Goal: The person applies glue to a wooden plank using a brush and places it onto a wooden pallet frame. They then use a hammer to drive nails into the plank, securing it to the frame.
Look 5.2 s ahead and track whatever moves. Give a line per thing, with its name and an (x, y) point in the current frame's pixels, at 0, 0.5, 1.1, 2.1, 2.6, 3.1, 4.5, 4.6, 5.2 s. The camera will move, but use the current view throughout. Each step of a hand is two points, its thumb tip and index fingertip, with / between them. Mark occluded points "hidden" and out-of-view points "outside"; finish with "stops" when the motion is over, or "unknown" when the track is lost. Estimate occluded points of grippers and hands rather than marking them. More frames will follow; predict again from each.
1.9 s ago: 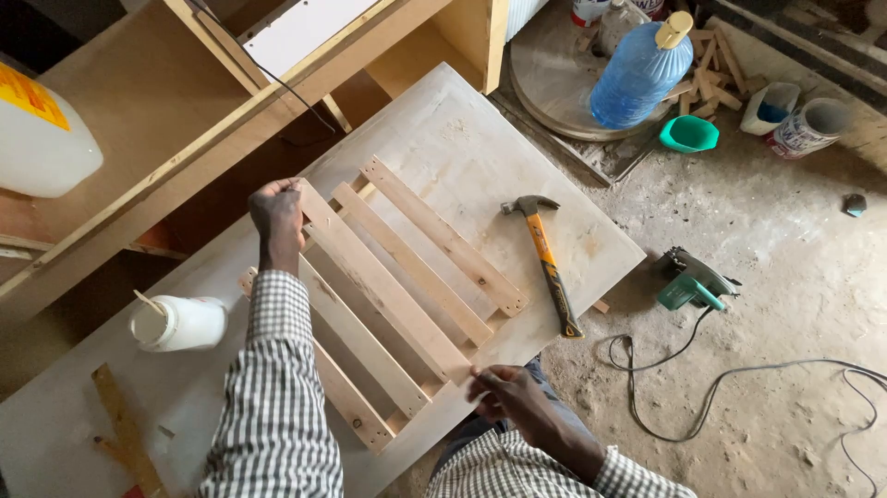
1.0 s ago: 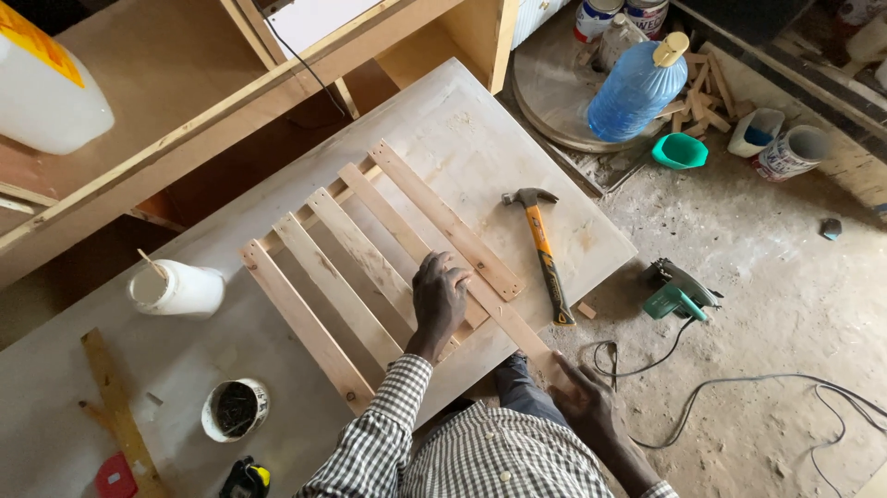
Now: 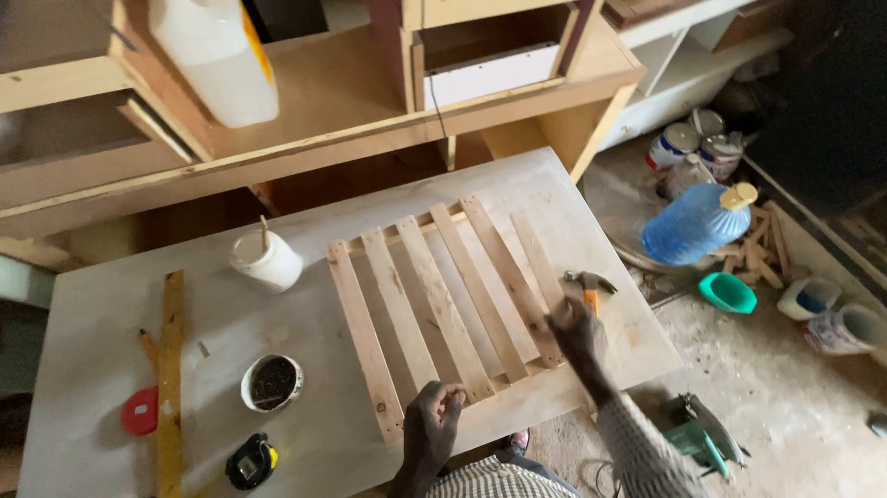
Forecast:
light wooden plank: (545, 277) (531, 255) stops
light wooden plank: (478, 290) (478, 290) (478, 290) (207, 394) (226, 385) (220, 354) (306, 357) (289, 355) (311, 304)
wooden glue stick: (265, 232) (265, 232) (265, 232) (262, 237) (262, 238) (283, 251) (336, 238) (380, 248) (528, 336)
left hand: (457, 395)/(464, 391) (393, 396)/(362, 370) (379, 384)/(354, 358) (185, 413)/(201, 389) (170, 406)/(201, 376) (167, 377)/(203, 346) (255, 394)/(299, 385) (234, 386)/(273, 385) (320, 302)/(305, 287)
right hand: (550, 316)/(563, 299) (491, 315)/(508, 287) (473, 336)/(495, 300) (235, 224)/(259, 201) (269, 220)/(268, 225) (272, 268)/(273, 240) (316, 247)/(324, 254) (367, 249)/(363, 272) (525, 324)/(503, 332)

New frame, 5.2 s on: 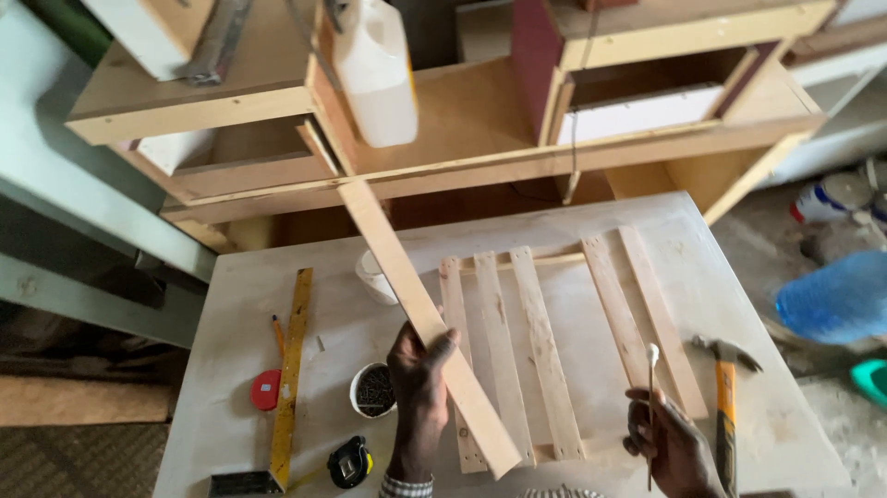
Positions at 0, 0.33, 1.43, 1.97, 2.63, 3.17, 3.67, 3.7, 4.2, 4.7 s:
light wooden plank: (430, 326) (447, 315) (401, 308) (403, 316) (401, 352) (409, 358) (399, 360) (398, 361) (306, 442) (294, 474)
wooden glue stick: (651, 404) (648, 407) (576, 414) (577, 421) (633, 403) (610, 400) (612, 420) (611, 414) (422, 263) (390, 248)
left hand: (455, 335)/(440, 316) (479, 331)/(464, 317) (424, 310)/(410, 298) (427, 317)/(411, 301) (410, 367)/(430, 318) (417, 363)/(460, 332) (404, 370)/(447, 338) (404, 370)/(446, 338) (324, 452)/(321, 395) (291, 444)/(294, 481)
right hand: (655, 393)/(627, 396) (652, 394)/(624, 397) (581, 422)/(575, 412) (580, 427)/(573, 410) (630, 402)/(613, 405) (613, 409)/(601, 392) (612, 422)/(601, 406) (611, 417)/(600, 400) (442, 267)/(431, 259) (355, 313)/(336, 300)

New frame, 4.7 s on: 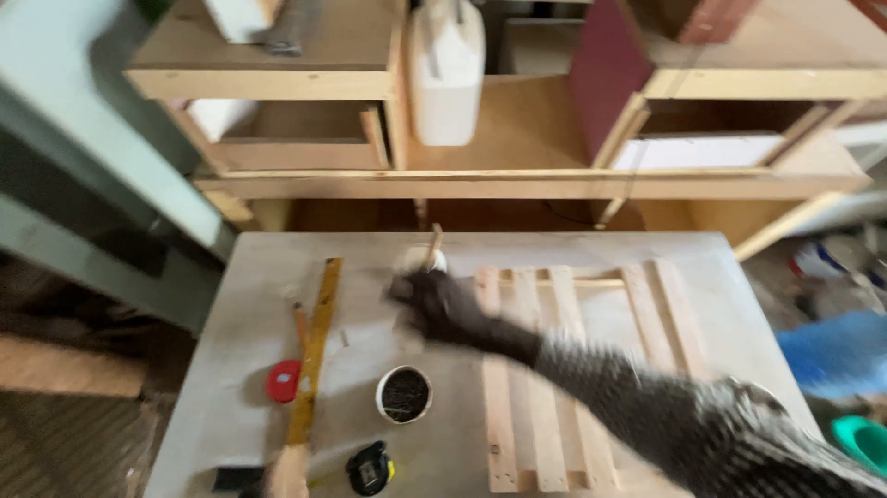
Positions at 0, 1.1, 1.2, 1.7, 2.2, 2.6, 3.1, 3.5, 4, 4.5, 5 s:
light wooden plank: (688, 357) (688, 357) (688, 357) (688, 347) (600, 371) (615, 391) (607, 371) stops
light wooden plank: (288, 474) (596, 361) (573, 351) (505, 368) (522, 354) (578, 363) (631, 379) (627, 382) (623, 382) (621, 379) (617, 377)
left hand: (289, 443)/(287, 482) (611, 361)/(587, 346) (587, 348)/(568, 337) (516, 364)/(508, 353) (536, 356)/(527, 342) (584, 367)/(573, 355) (615, 385)/(609, 359) (613, 388)/(606, 361) stops
right hand: (403, 316)/(387, 300) (677, 405)/(676, 397) (698, 405)/(709, 390) (689, 420)/(705, 408) (616, 424)/(623, 427) (629, 421)/(623, 406) (642, 435)/(646, 412) (635, 427)/(637, 407) stops

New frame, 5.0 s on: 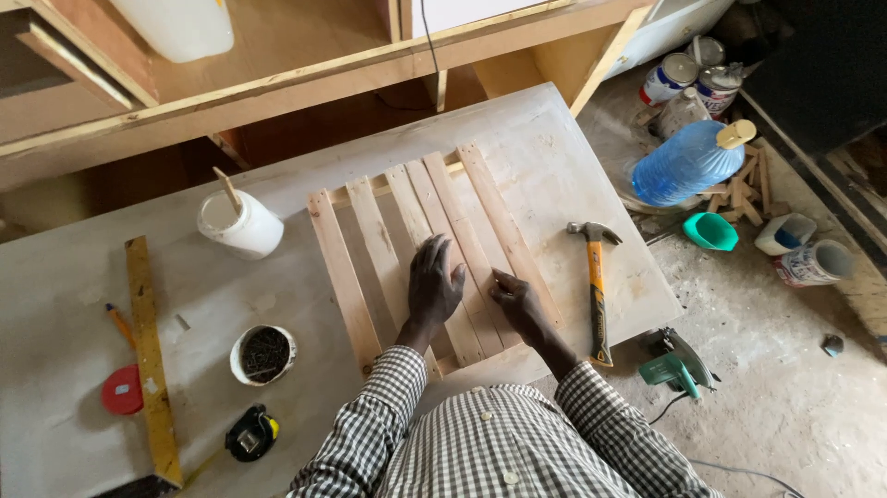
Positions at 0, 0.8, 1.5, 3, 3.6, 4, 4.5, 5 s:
orange-handled claw hammer: (596, 286) (596, 286) (594, 287) (618, 313) (626, 318) (586, 380) (585, 386) (598, 399)
small metal nail: hidden hidden hidden (359, 338) (505, 314) (518, 322) stops
left hand: (462, 267)/(450, 240) (297, 323)/(297, 316) (266, 350)/(274, 348) (360, 342)/(348, 331) (511, 319)/(511, 313) (525, 326)/(523, 329) stops
right hand: (491, 289)/(491, 269) (520, 292)/(525, 270) (573, 318)/(600, 300) (633, 318)/(599, 310) (626, 312)/(608, 306) (579, 408)/(578, 397) (584, 420)/(587, 380) (584, 422)/(590, 390)

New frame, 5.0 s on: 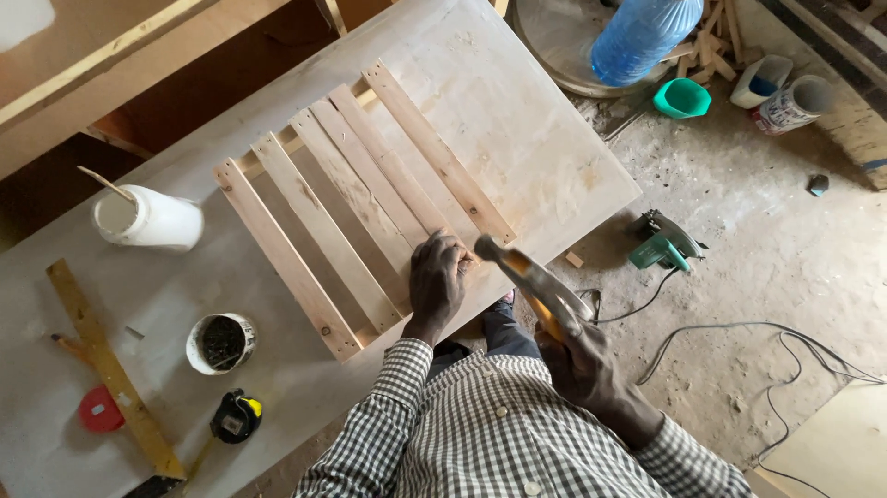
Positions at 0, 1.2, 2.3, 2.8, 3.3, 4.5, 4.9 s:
orange-handled claw hammer: (545, 311) (543, 306) (524, 293) (538, 291) (546, 280) (482, 213) (477, 220)
left hand: (471, 256)/(468, 259) (466, 279)/(470, 246) (459, 282)/(453, 220) (457, 278)/(446, 224) (392, 288)/(378, 250) (192, 347)/(196, 347) (215, 341)/(219, 337)
right hand: (537, 337)/(536, 305) (539, 333)/(539, 296) (528, 319)/(517, 287) (535, 318)/(540, 274) (550, 304)/(555, 263) (482, 235)/(485, 201) (479, 242)/(479, 211)

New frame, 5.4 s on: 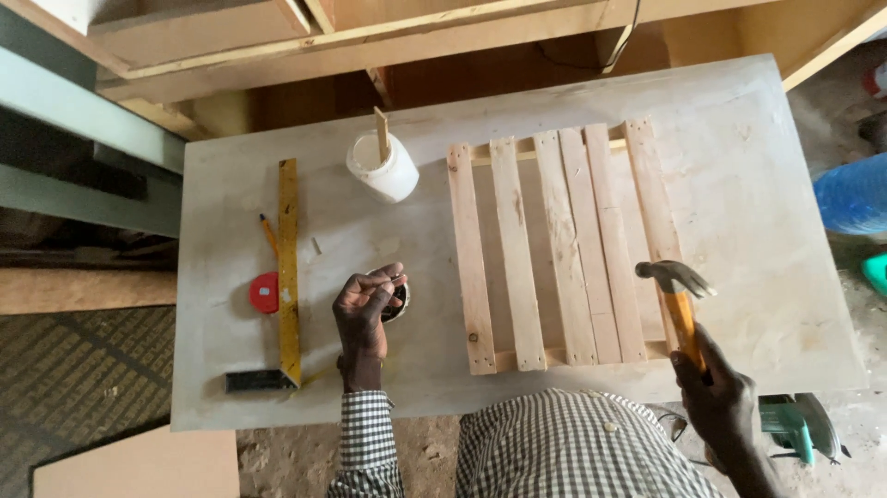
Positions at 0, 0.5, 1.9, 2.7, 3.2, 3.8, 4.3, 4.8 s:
orange-handled claw hammer: (685, 332) (697, 330) (658, 145) (674, 168) (680, 131) (686, 154) (648, 166) (745, 334)
small metal nail: (392, 281) (502, 206) (598, 120) hidden hidden hidden hidden hidden
left hand: (389, 285)/(389, 281) (506, 216)/(500, 199) (598, 125)/(603, 120) (628, 146)/(568, 102) (625, 160)/(560, 121) (623, 158)/(561, 120) (623, 159)/(559, 119) (432, 238)/(436, 235)
right hand: (680, 356)/(698, 326) (688, 348)/(704, 322) (647, 159)/(662, 118) (664, 191)/(678, 156) (665, 157)/(688, 111) (654, 167)/(650, 161) (654, 185)/(649, 175) (723, 343)/(736, 332)

